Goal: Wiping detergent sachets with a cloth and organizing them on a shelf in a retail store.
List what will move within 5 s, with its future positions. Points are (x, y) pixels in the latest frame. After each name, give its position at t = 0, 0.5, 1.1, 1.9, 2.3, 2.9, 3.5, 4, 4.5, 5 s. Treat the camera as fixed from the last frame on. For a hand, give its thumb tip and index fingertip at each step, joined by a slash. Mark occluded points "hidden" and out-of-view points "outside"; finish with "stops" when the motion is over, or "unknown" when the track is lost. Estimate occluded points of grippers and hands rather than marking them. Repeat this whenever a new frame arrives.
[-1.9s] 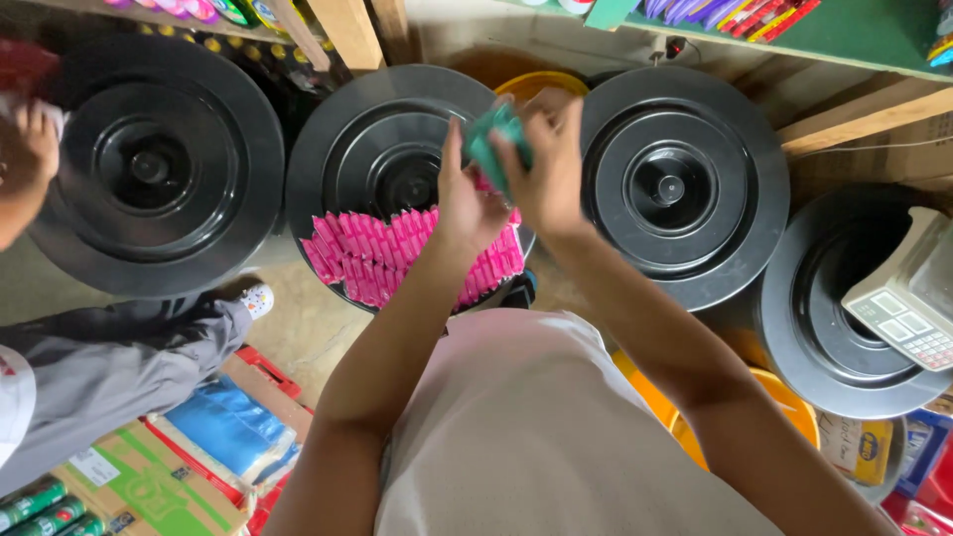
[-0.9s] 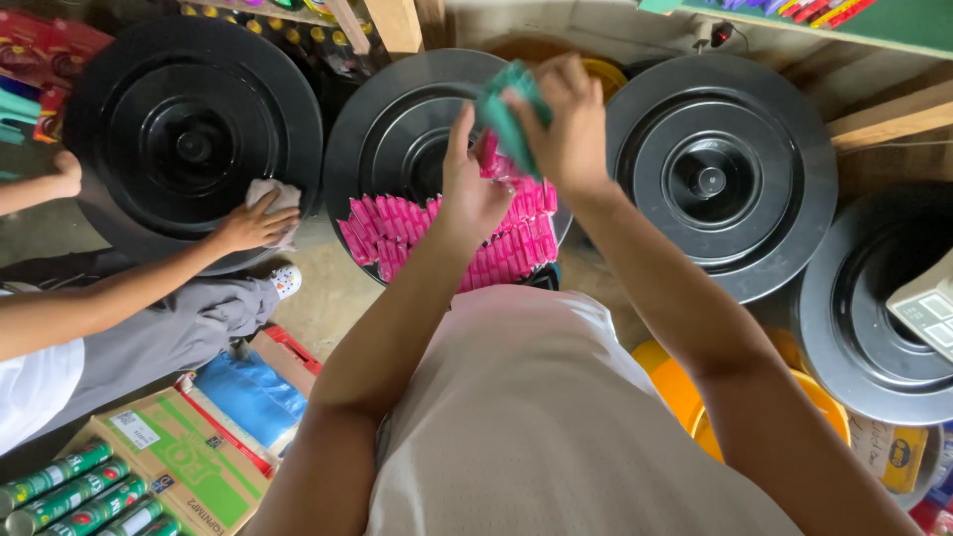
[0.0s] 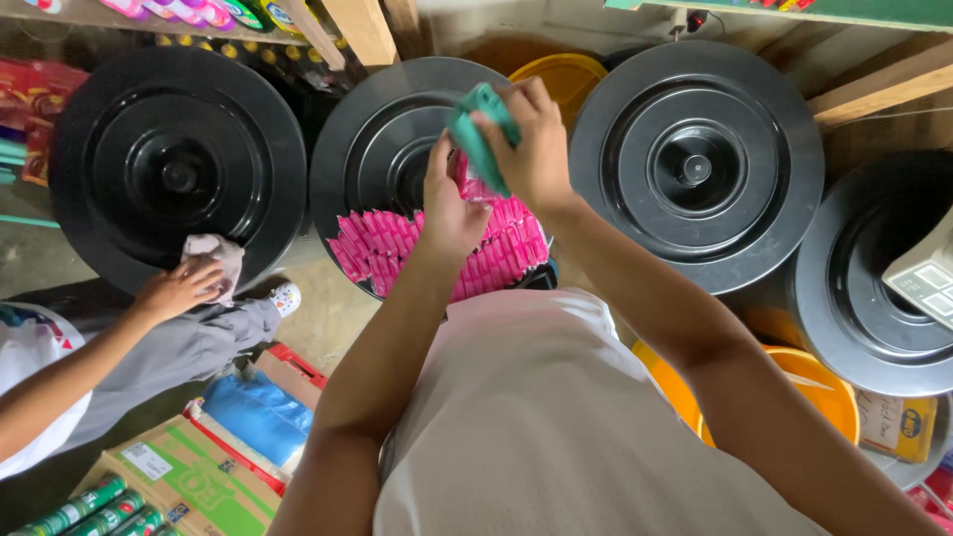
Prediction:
teal cloth: (482, 134) (541, 112) (488, 163) (470, 170) (465, 162) (467, 232) (446, 274) stops
pink Surf detergent sachet: (475, 176) (486, 154) (474, 169) (460, 188) (454, 193) (407, 194) (452, 161) outside outside outside
left hand: (443, 134)/(474, 123) (469, 132)/(488, 104) (478, 146)/(499, 120) (453, 150)/(479, 126) (438, 170)/(455, 160) (361, 184)/(410, 175) (422, 167)/(441, 150) outside outside outside
right hand: (477, 127)/(489, 100) (553, 81)/(534, 80) (486, 144)/(497, 119) (476, 156)/(480, 123) (467, 155)/(468, 123) (481, 201)/(494, 185) (462, 178)/(463, 152) outside outside outside

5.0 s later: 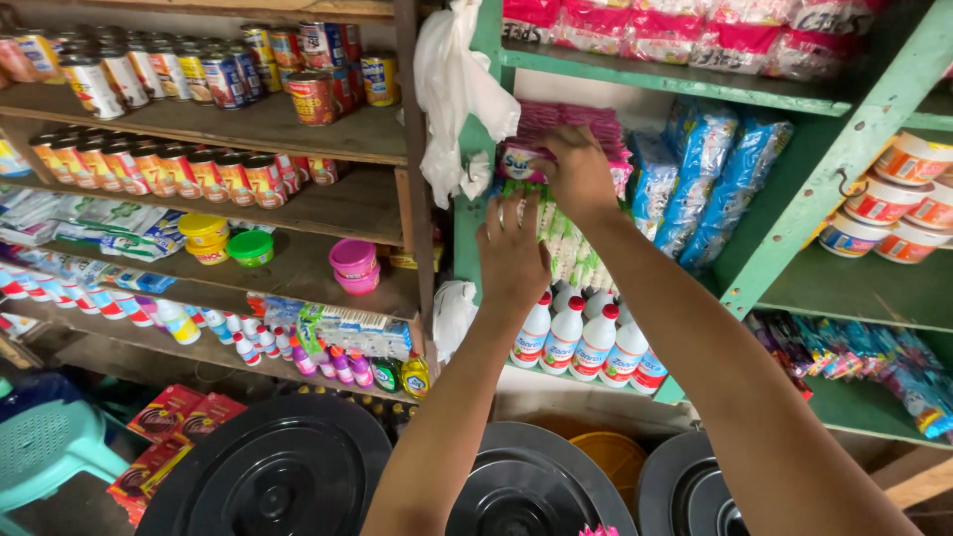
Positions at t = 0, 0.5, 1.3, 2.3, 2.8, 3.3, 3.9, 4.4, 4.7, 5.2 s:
teal cloth: outside outside outside (576, 528) (587, 529) outside (690, 521) (598, 494) (572, 489) (579, 460)
pink Surf detergent sachet: hidden hidden hidden (619, 501) (619, 501) (619, 501) (605, 503) (574, 475) (564, 450) (568, 504)
left hand: (539, 248)/(532, 195) (531, 250)/(527, 189) (559, 203)/(551, 167) outside outside outside/(612, 484) (622, 530)/(593, 488) (547, 491)/(579, 469) (520, 463)/(562, 444) (529, 460)/(570, 458)
right hand: (536, 166)/(540, 148) (584, 163)/(589, 144) (593, 186)/(625, 147) outside/(586, 519) outside/(589, 530) outside (686, 513)/(666, 515) (574, 512)/(573, 477) (551, 502)/(554, 476) (557, 454)/(569, 435)

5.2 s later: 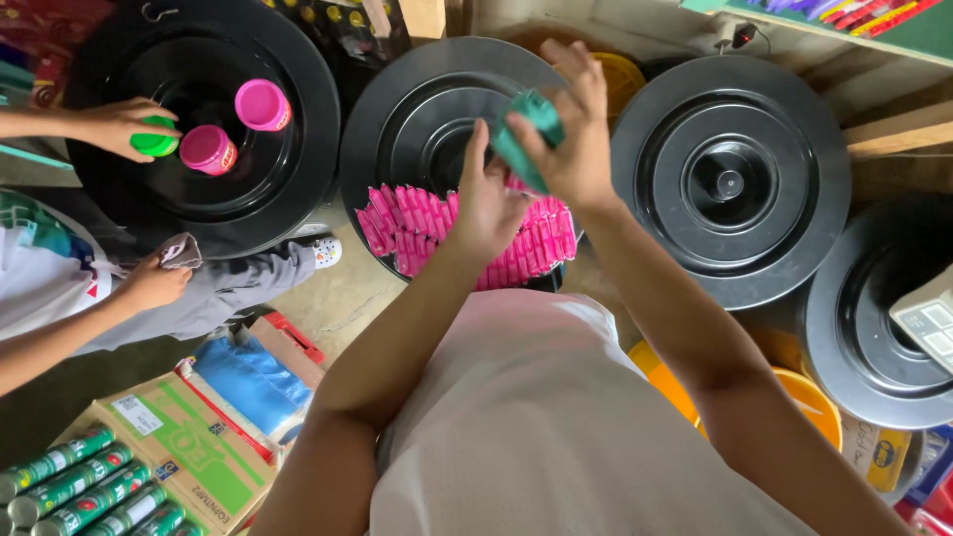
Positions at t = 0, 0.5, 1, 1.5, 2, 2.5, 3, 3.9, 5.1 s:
teal cloth: (526, 137) (551, 97) (571, 133) (575, 155) (716, 69) (645, 104) (626, 102) (606, 124) (517, 241)
pink Surf detergent sachet: (520, 182) (528, 156) (552, 127) (577, 96) (591, 144) (569, 153) (551, 141) (533, 152) (584, 65)
left hand: (475, 128)/(532, 126) (475, 116)/(537, 102) (494, 110)/(559, 110) (517, 107)/(579, 99) (569, 122)/(598, 91) (554, 122)/(579, 121) (529, 122)/(564, 111) (499, 143)/(541, 117) (576, 74)/(560, 27)
right hand: (512, 122)/(533, 95) (542, 61)/(564, 60) (547, 111)/(581, 63) (552, 144)/(568, 119) (727, 32)/(694, 16) (633, 73)/(653, 50) (619, 71)/(627, 56) (619, 90)/(601, 90) (599, 90)/(612, 54)

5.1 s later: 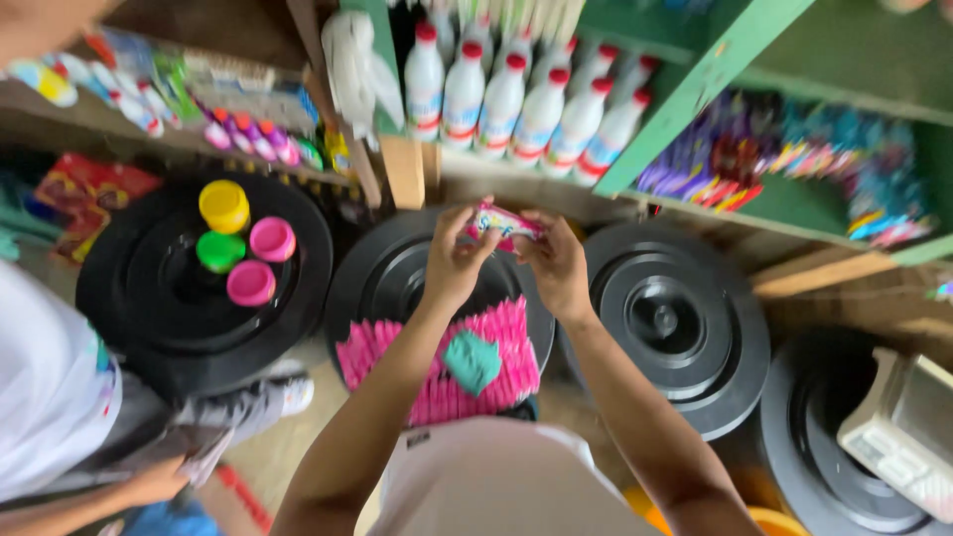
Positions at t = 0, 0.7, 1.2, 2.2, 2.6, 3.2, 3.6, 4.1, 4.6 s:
teal cloth: (472, 360) (472, 360) (472, 360) (472, 360) (456, 333) (561, 331) (601, 344) (522, 260) (382, 264)
pink Surf detergent sachet: (503, 225) outside outside hidden hidden hidden hidden hidden hidden
pink Surf detergent sachet: hidden hidden hidden hidden (514, 292) (515, 283) (520, 277) (480, 280) (432, 245)
left hand: (497, 231)/(484, 201) outside outside (418, 238)/(426, 220) (416, 352)/(422, 331) (519, 304)/(520, 277) (524, 283)/(516, 263) (456, 262)/(478, 249) (404, 262)/(426, 247)
right hand: (518, 241)/(525, 218) outside outside (485, 333)/(491, 297) (465, 350)/(473, 312) (571, 349)/(564, 334) (614, 358)/(602, 348) (522, 256)/(510, 253) (402, 261)/(409, 250)

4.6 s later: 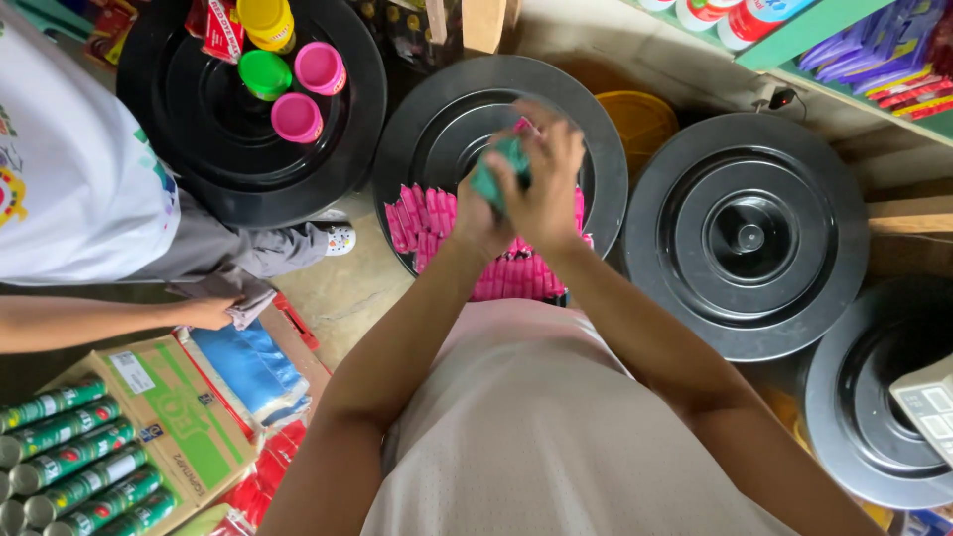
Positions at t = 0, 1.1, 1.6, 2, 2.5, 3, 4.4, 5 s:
teal cloth: (500, 171) (589, 172) (758, 183) (722, 194) (624, 219) (621, 172) (536, 254) (577, 304)
pink Surf detergent sachet: (523, 131) hidden (579, 181) (569, 164) (570, 140) (541, 191) (508, 160) (562, 123)
left hand: (488, 150)/(519, 135) (512, 133)/(564, 115) (570, 167)/(607, 133) (562, 149)/(600, 137) (558, 151)/(594, 121) (532, 147)/(561, 133) (480, 143)/(513, 143) (547, 133)/(541, 115)
right hand: (495, 154)/(505, 139) (537, 150)/(558, 121) (745, 115)/(681, 91) (647, 145)/(636, 115) (554, 179)/(572, 155) (559, 136)/(571, 113) (520, 233)/(537, 210) (580, 153)/(581, 140)

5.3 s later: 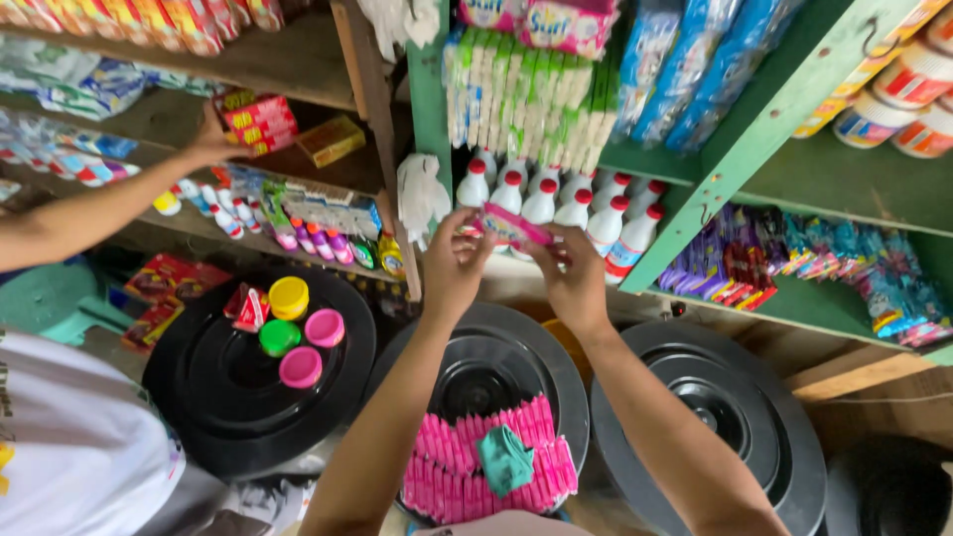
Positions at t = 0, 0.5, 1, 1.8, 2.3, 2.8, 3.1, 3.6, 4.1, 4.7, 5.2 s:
teal cloth: (505, 459) (505, 459) (505, 459) (505, 459) (522, 429) (513, 424) (584, 424) (655, 440) (619, 426) (551, 336) (483, 333)
pink Surf detergent sachet: (515, 229) (502, 2) (512, 24) (501, 7) hidden hidden hidden hidden hidden hidden hidden
pink Surf detergent sachet: hidden hidden hidden hidden hidden (553, 377) (553, 377) (554, 375) (538, 382) (504, 340) (474, 306)
left hand: (495, 235)/(476, 212) (508, 76)/(489, 14) (528, 81)/(514, 33) (522, 72)/(524, 35) (464, 240)/(463, 211) (475, 428)/(474, 395) (537, 405)/(536, 369) (571, 394)/(562, 355) (559, 387)/(540, 368) (487, 327)/(507, 316) (468, 316)/(490, 300)
right hand: (530, 248)/(543, 230) (519, 16)/outside (545, 45)/(552, 4) (603, 109)/(607, 68) (522, 418)/(517, 384) (514, 428)/(522, 407) (590, 426)/(587, 414) (666, 439)/(658, 430) (628, 422)/(619, 415) (545, 312)/(542, 306) (474, 319)/(485, 301)

